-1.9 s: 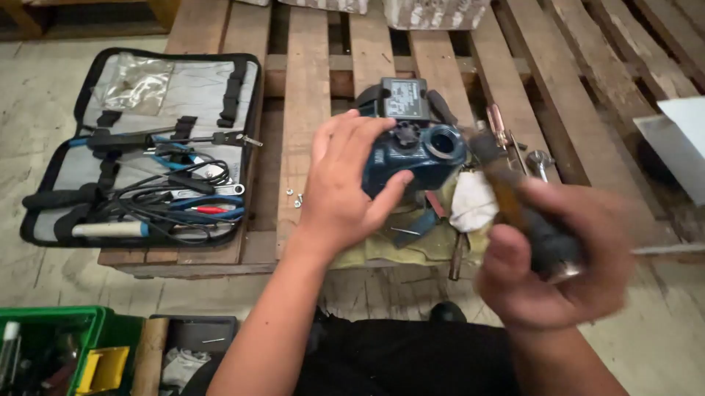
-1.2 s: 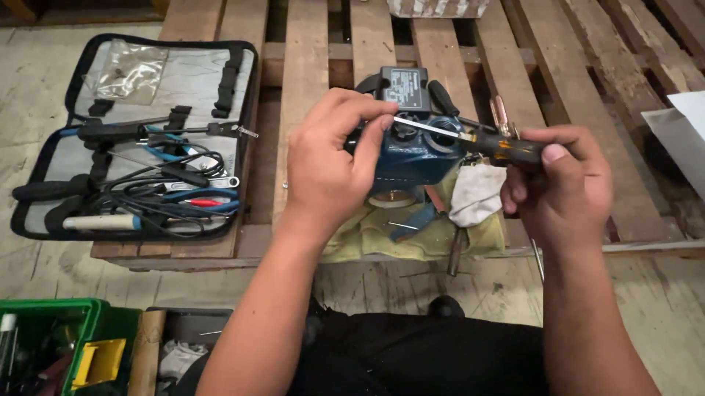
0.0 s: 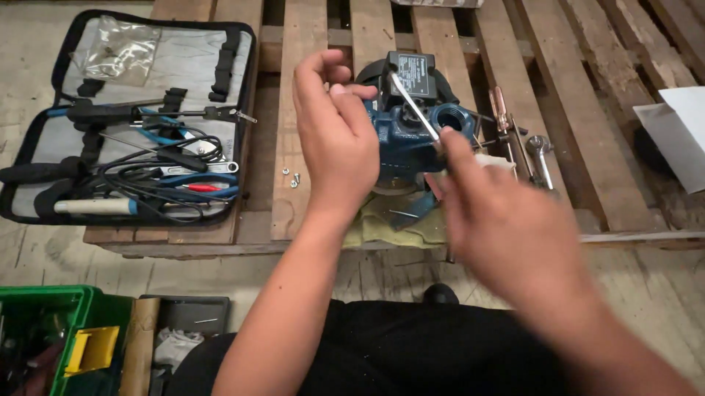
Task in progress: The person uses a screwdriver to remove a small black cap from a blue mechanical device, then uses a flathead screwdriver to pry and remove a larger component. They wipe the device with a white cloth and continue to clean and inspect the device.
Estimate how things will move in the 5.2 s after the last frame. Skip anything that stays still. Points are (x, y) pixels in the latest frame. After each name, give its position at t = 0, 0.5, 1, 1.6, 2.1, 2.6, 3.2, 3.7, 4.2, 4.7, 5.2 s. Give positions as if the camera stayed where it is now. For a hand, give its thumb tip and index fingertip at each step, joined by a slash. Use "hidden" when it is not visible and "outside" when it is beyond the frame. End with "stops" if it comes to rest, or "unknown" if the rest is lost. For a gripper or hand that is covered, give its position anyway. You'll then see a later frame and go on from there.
flathead screwdriver with black and yellow handle: (438, 143) (464, 140) (473, 106) (446, 125) (423, 140) (449, 127) (577, 94) (503, 73) (506, 68) (510, 66) (513, 70)
small black cap: (410, 114) (420, 105) (420, 106) (419, 110) (419, 103) (421, 100) (401, 83) (445, 117) (472, 111) (482, 102) (480, 105)
left hand: (334, 88)/(341, 61) (377, 94)/(387, 83) (417, 132)/(418, 71) (432, 129)/(408, 52) (441, 124)/(417, 90) (434, 115)/(423, 94) (408, 90)/(410, 105) (450, 118)/(439, 116) (473, 121)/(459, 107) (427, 108)/(427, 83) (412, 113)/(407, 122)
right hand: (435, 183)/(442, 130) (468, 201)/(473, 124) (521, 133)/(474, 95) (468, 191)/(447, 126) (397, 183)/(391, 168) (433, 167)/(425, 154) (542, 157)/(544, 122) (463, 133)/(460, 85) (497, 104)/(457, 109) (503, 98)/(464, 96) (506, 101)/(466, 99)

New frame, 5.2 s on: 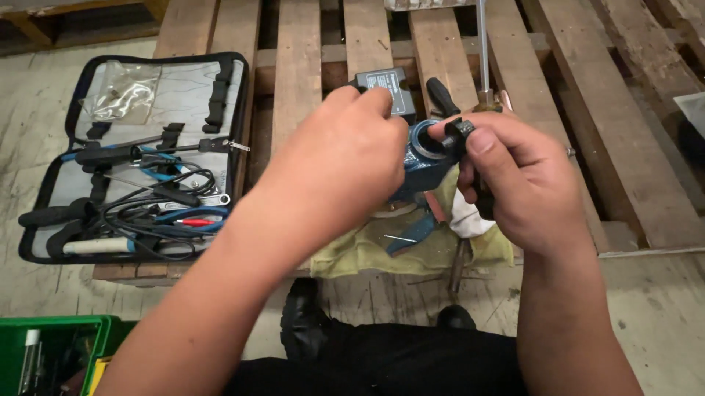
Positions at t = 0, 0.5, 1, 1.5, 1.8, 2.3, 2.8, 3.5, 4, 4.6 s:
flathead screwdriver with black and yellow handle: (486, 97) (486, 98) (483, 101) (409, 139) (414, 155) (436, 161) (429, 172) (413, 183) (415, 182) (455, 200)
small black cap: (457, 134) (456, 132) (438, 155) (385, 191) (384, 212) (397, 219) (395, 221) (391, 235) (386, 229) (413, 272)
left hand: (381, 147)/(378, 156) (378, 126)/(375, 133) (422, 185)/(410, 168) (360, 224)/(360, 211) (357, 234)/(357, 224) (368, 241)/(367, 229) (378, 254)/(378, 235) (375, 250)/(372, 251) (368, 246)/(361, 233) (397, 292)/(394, 280)
right hand: (477, 134)/(439, 129) (473, 133)/(437, 125) (457, 171)/(431, 127) (405, 210)/(379, 164) (400, 222)/(379, 176) (411, 231)/(392, 182) (410, 241)/(386, 190) (406, 252)/(373, 213) (401, 243)/(375, 195) (432, 280)/(413, 234)

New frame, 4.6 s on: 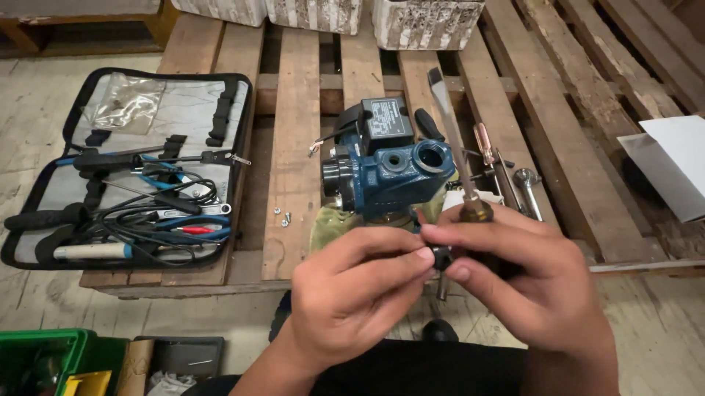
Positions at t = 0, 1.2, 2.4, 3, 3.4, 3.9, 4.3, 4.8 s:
flathead screwdriver with black and yellow handle: (471, 200) (456, 176) (395, 106) (408, 107) (411, 98) (530, 156) (476, 204) (478, 214)
small black cap: (439, 257) (435, 223) hidden (401, 153) (403, 146) (400, 148) (409, 149) (411, 150)
left hand: (429, 272)/(429, 260) (429, 244)/(422, 236) (387, 190)/(365, 145) (387, 191)/(368, 151) (385, 193)/(366, 153) (429, 152)/(397, 146) (426, 153)/(412, 139) (425, 159)/(418, 136)
right hand: (451, 268)/(435, 229) (449, 232)/(423, 204) (392, 162)/(391, 143) (411, 167)/(403, 131) (390, 165)/(418, 139) (527, 184)/(512, 143) (481, 227)/(478, 185) (478, 234)/(478, 200)

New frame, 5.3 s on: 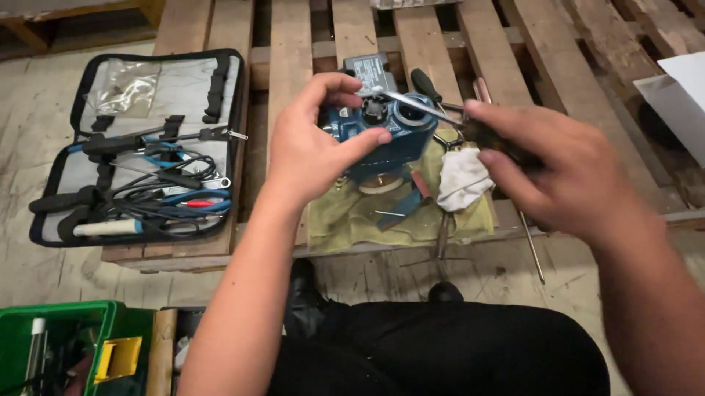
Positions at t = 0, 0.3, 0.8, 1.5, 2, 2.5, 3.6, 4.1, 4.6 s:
flathead screwdriver with black and yellow handle: (467, 126) (443, 126) (430, 144) (392, 148) (374, 141) (388, 138) (420, 105) (432, 114) (451, 128)
small black cap: (374, 110) (369, 110) (366, 112) (362, 120) (367, 115) (360, 112) (377, 114) hidden hidden
left hand: (386, 134)/(358, 89) (383, 130)/(332, 67) (385, 132)/(331, 65) (371, 141)/(329, 79) (359, 143)/(340, 86) (371, 125)/(344, 110) (387, 130)/(369, 102) (372, 130)/(370, 96) (352, 167)/(365, 99)
right hand: (487, 161)/(471, 110) (473, 163)/(445, 119) (447, 182)/(430, 127) (410, 202)/(406, 129) (368, 215)/(396, 143) (385, 170)/(393, 110) (465, 114)/(412, 99) (400, 195)/(363, 152) (431, 210)/(399, 198)

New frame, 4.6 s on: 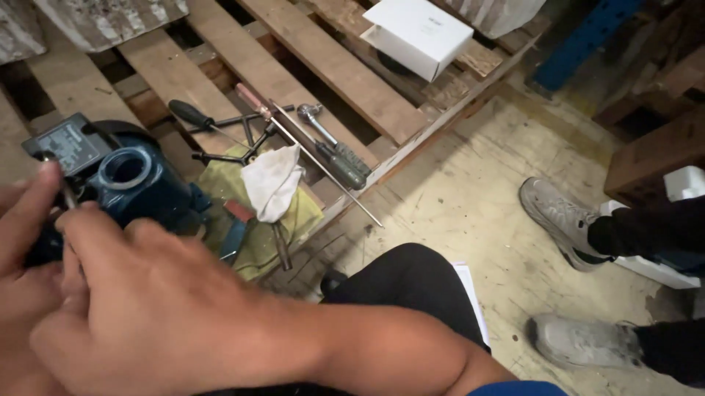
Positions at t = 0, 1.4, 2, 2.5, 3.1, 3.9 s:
flathead screwdriver with black and yellow handle: (70, 200) (120, 177) (107, 169) outside outside (244, 143)
small black cap: hidden (18, 204) (34, 210) outside outside hidden
left hand: (89, 257)/(44, 179) (45, 225)/outside (67, 218)/(3, 194) (57, 224)/outside (25, 210)/(12, 197) (66, 192)/(46, 192)
right hand: (74, 314)/(80, 298) (151, 207)/(109, 174) (140, 176)/(83, 162) outside outside (261, 188)/(229, 157)

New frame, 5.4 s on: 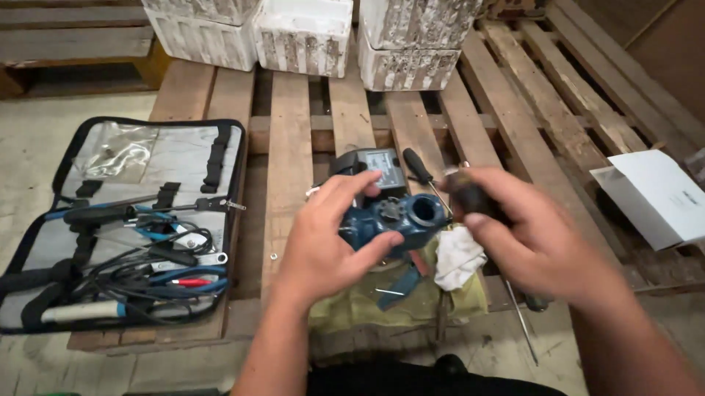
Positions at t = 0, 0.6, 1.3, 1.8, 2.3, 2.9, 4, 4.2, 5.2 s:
flathead screwdriver with black and yellow handle: (463, 192) (410, 185) (411, 197) (384, 205) (393, 223) (428, 186) (425, 196) (424, 201) (387, 220)
small black cap: (390, 210) (388, 203) (386, 196) (380, 200) (384, 197) (384, 197) (389, 199) (387, 199) (378, 199)
left hand: (398, 234)/(382, 176) (364, 209)/(366, 198) (360, 193)/(372, 183) (345, 195)/(379, 161) (356, 212)/(353, 174) (367, 216)/(361, 195) (349, 198)/(356, 197) (349, 196)/(354, 196) (375, 170)/(388, 169)
right hand: (472, 217)/(446, 179) (459, 175)/(414, 177) (465, 228)/(411, 196) (384, 276)/(390, 210) (405, 255)/(404, 207) (459, 231)/(438, 174) (464, 208)/(421, 185) (460, 216)/(421, 191) (383, 272)/(398, 209)

